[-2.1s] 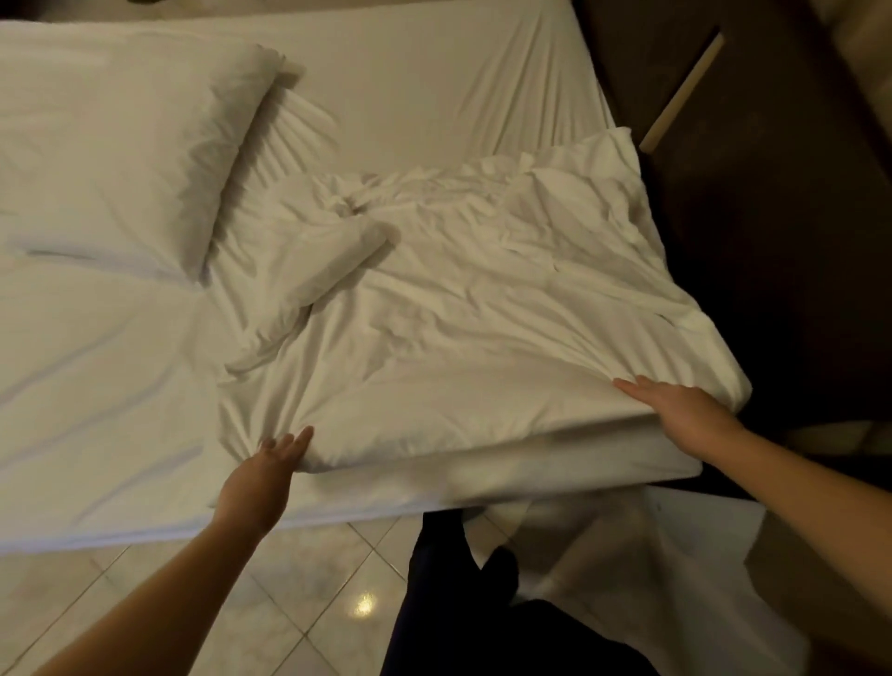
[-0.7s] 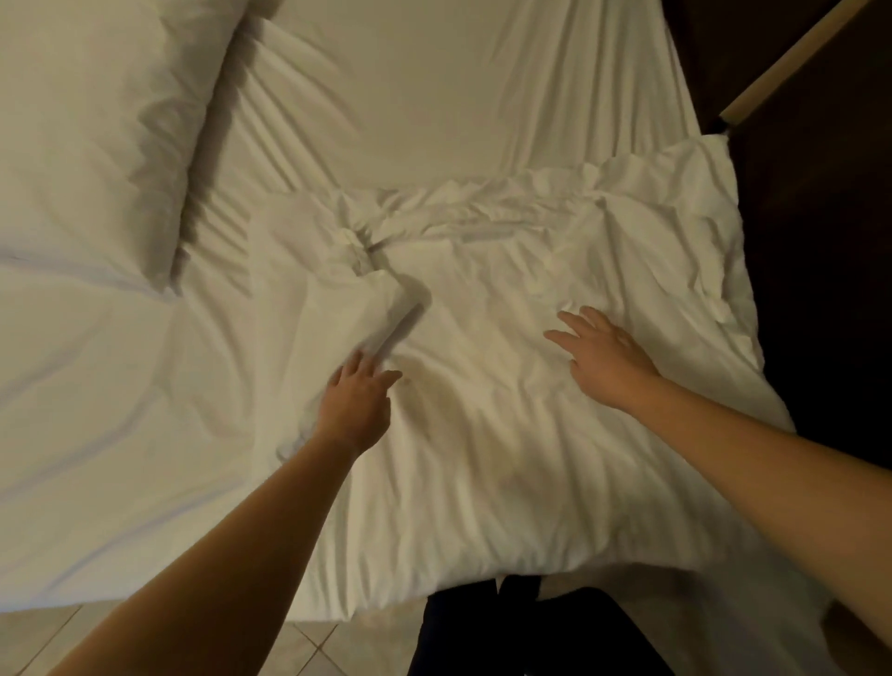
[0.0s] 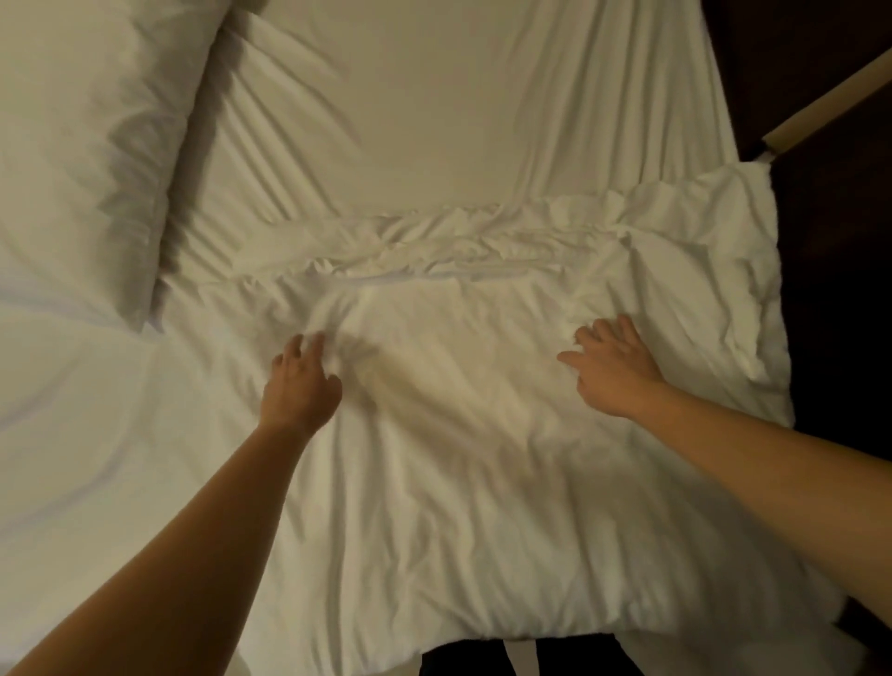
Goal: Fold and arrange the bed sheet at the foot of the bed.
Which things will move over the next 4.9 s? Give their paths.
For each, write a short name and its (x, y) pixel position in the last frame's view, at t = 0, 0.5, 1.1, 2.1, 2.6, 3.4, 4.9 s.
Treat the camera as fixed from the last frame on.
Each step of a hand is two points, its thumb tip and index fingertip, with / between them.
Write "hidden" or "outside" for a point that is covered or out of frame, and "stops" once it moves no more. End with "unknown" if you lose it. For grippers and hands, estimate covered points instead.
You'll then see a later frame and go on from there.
white bed sheet: (488, 425) (537, 410) (518, 381) (530, 346) (537, 371) (552, 398) (619, 337)
left hand: (331, 382)/(315, 338) (373, 373)/(357, 333) (315, 295)/(292, 283) (380, 266)/(363, 248) (387, 285)/(363, 264) (629, 338)/(619, 305) (808, 352)/(741, 292)
right hand: (583, 373)/(563, 356) (762, 280)/(793, 235) (668, 276)/(683, 258) (653, 238)/(665, 203) (703, 275)/(722, 252) (785, 508)/(821, 489) (771, 524)/(770, 526)

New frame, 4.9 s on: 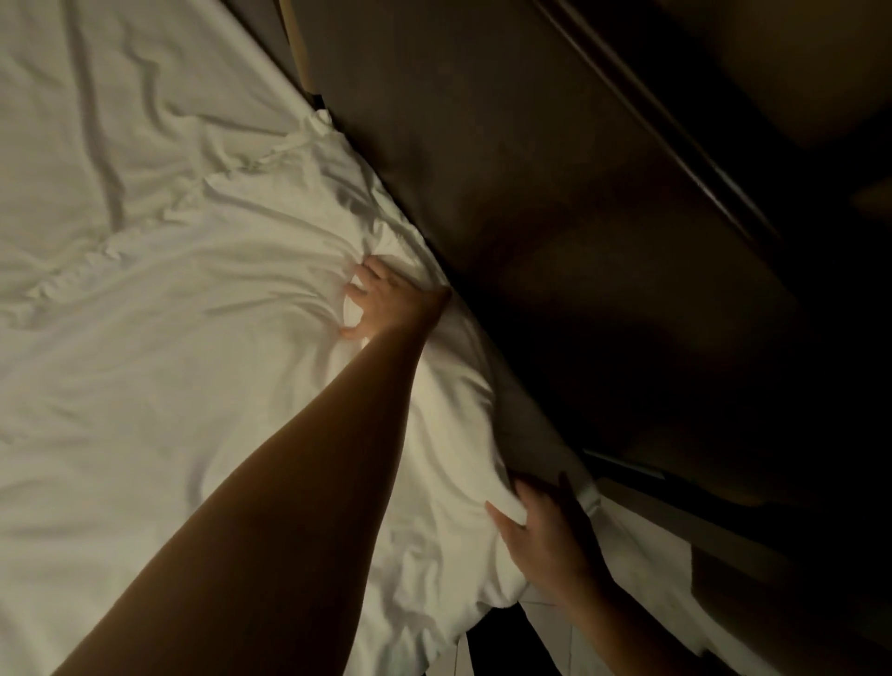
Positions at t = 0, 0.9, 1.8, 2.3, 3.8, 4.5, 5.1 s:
white bed sheet: (223, 404) (161, 524) outside outside (46, 607) (47, 617) (56, 586)
left hand: (452, 284)/(364, 260) (183, 344)/(164, 310) outside outside outside outside outside
right hand: (486, 501)/(499, 495) outside/(291, 673) outside outside outside outside outside

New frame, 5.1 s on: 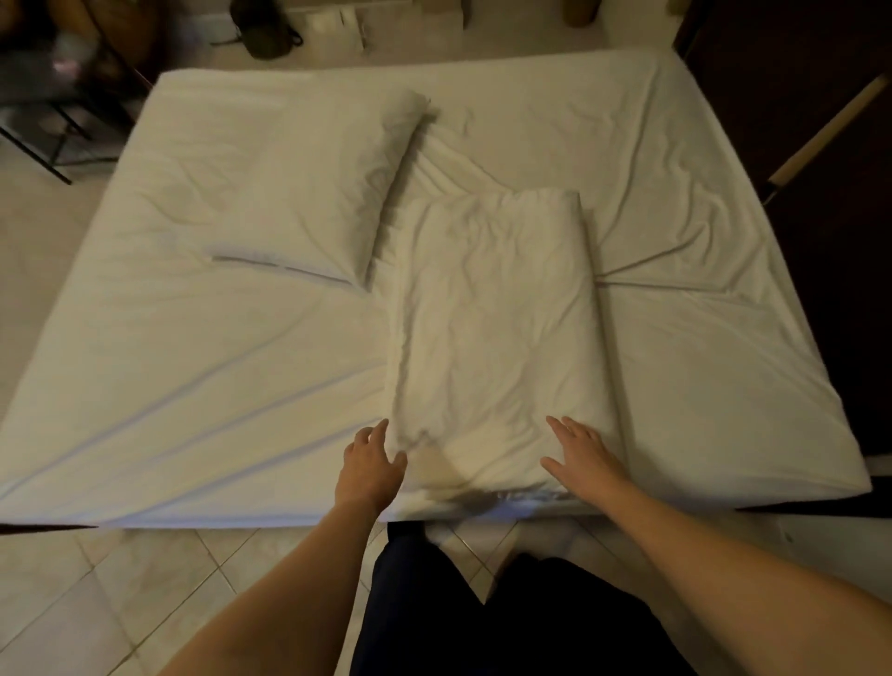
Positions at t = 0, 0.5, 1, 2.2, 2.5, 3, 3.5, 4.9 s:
white pillow: (323, 181) (323, 181) (323, 181) (323, 181) (316, 186) (292, 233) (281, 300) (298, 288)
left hand: (401, 451)/(384, 422) (357, 375)/(344, 345) (243, 273)/(241, 253) (243, 215)/(220, 212) (238, 218)/(230, 217) (199, 288)/(200, 292) (180, 386)/(186, 387) (264, 277)/(235, 263)
right hand: (543, 456)/(551, 414) (501, 379)/(519, 334) (366, 285)/(396, 255) (319, 245)/(357, 231) (320, 242)/(353, 224) (320, 301)/(345, 268) (322, 394)/(345, 353) (313, 267)/(344, 245)

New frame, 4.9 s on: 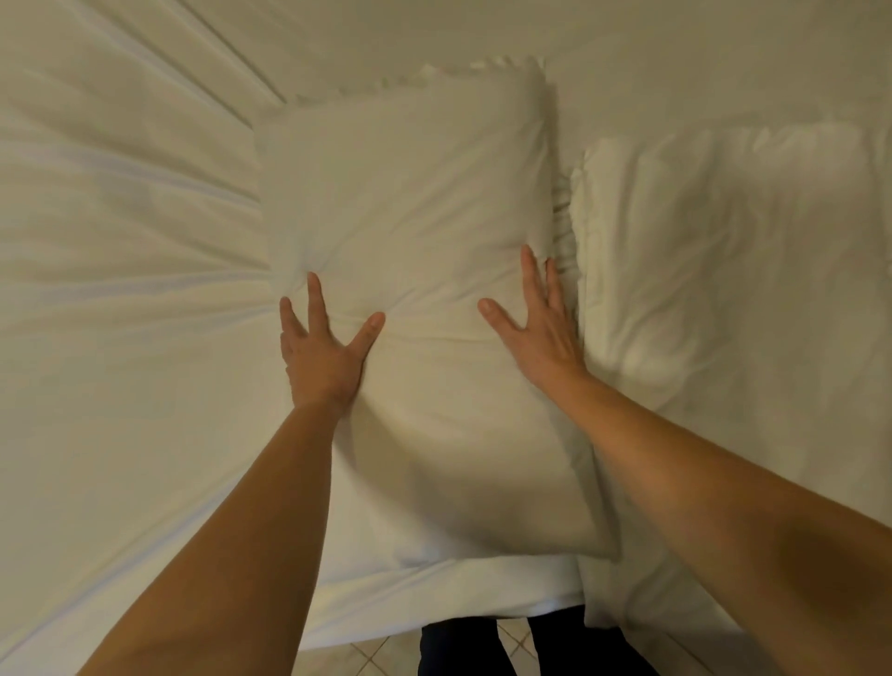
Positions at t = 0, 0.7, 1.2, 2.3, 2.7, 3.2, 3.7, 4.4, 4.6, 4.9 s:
white pillow: (425, 314) (450, 341) (713, 439) outside outside outside outside outside outside outside
left hand: (382, 315)/(311, 277) (417, 348)/(324, 284) unknown
right hand: (484, 301)/(530, 249) (473, 317)/(563, 218) outside outside outside outside outside outside outside outside

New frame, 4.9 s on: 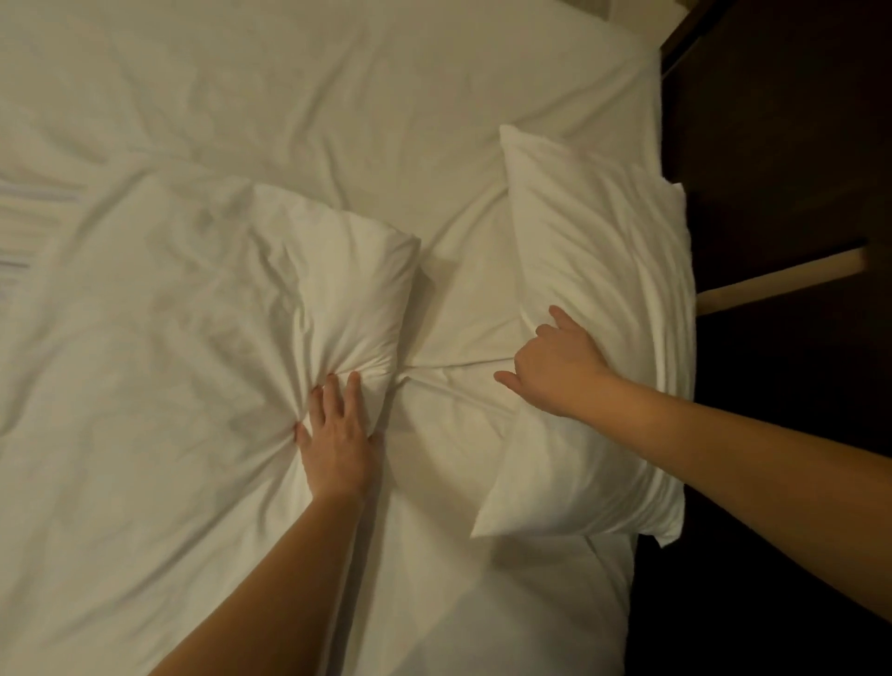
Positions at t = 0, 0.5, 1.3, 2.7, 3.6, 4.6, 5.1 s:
white bed sheet: (188, 411) (199, 409) (342, 432) (559, 378) (606, 330) (674, 386) outside
white pillow: (599, 342) (623, 356) (743, 384) (730, 388) (747, 364) (732, 404) (739, 400)
left hand: (380, 432)/(350, 378) (385, 440)/(340, 387) (425, 335)/(426, 319) (621, 328)/(597, 283) (638, 235)/(628, 239) (576, 457)/(579, 413) (656, 427)/(613, 406)
right hand: (501, 371)/(542, 387) (591, 384)/(563, 329) (744, 428)/(760, 349) (755, 412)/(774, 335) (785, 407)/(801, 329) (804, 412)/(797, 331) (805, 397)/(826, 309)

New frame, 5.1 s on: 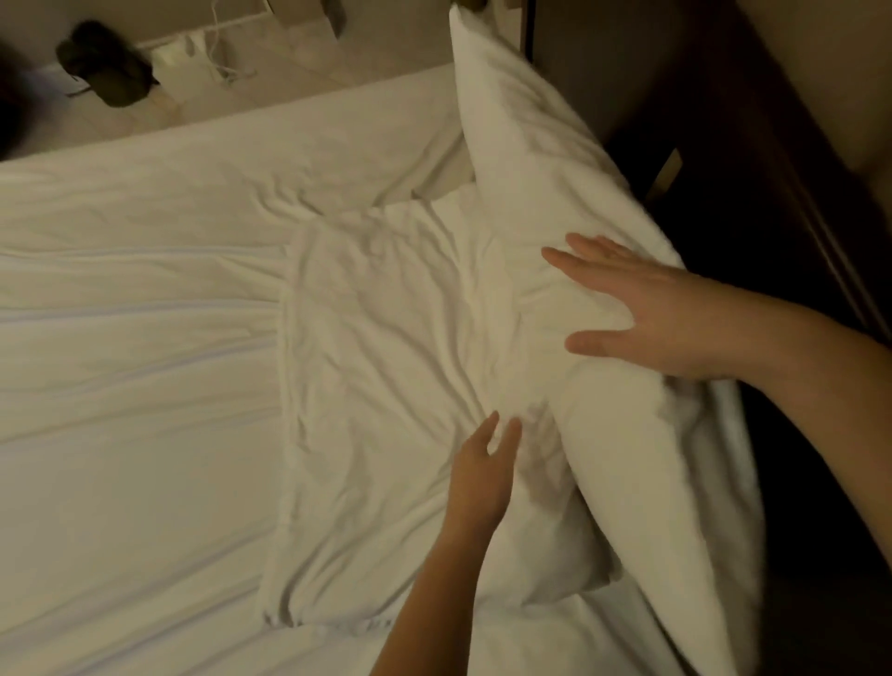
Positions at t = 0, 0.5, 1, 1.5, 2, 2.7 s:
white pillow: (613, 355) (520, 368) (496, 367) (470, 370) (432, 393) (432, 393)
left hand: (518, 420)/(499, 411) (469, 382)/(413, 338) (408, 357)/(377, 342) (321, 352)/(349, 345) (359, 348)/(334, 313) (344, 373)/(312, 342)
right hand: (568, 342)/(542, 246) (550, 345)/(569, 305) (548, 355)/(590, 316) (536, 366)/(571, 316) (433, 323)/(451, 275) (469, 352)/(491, 308)

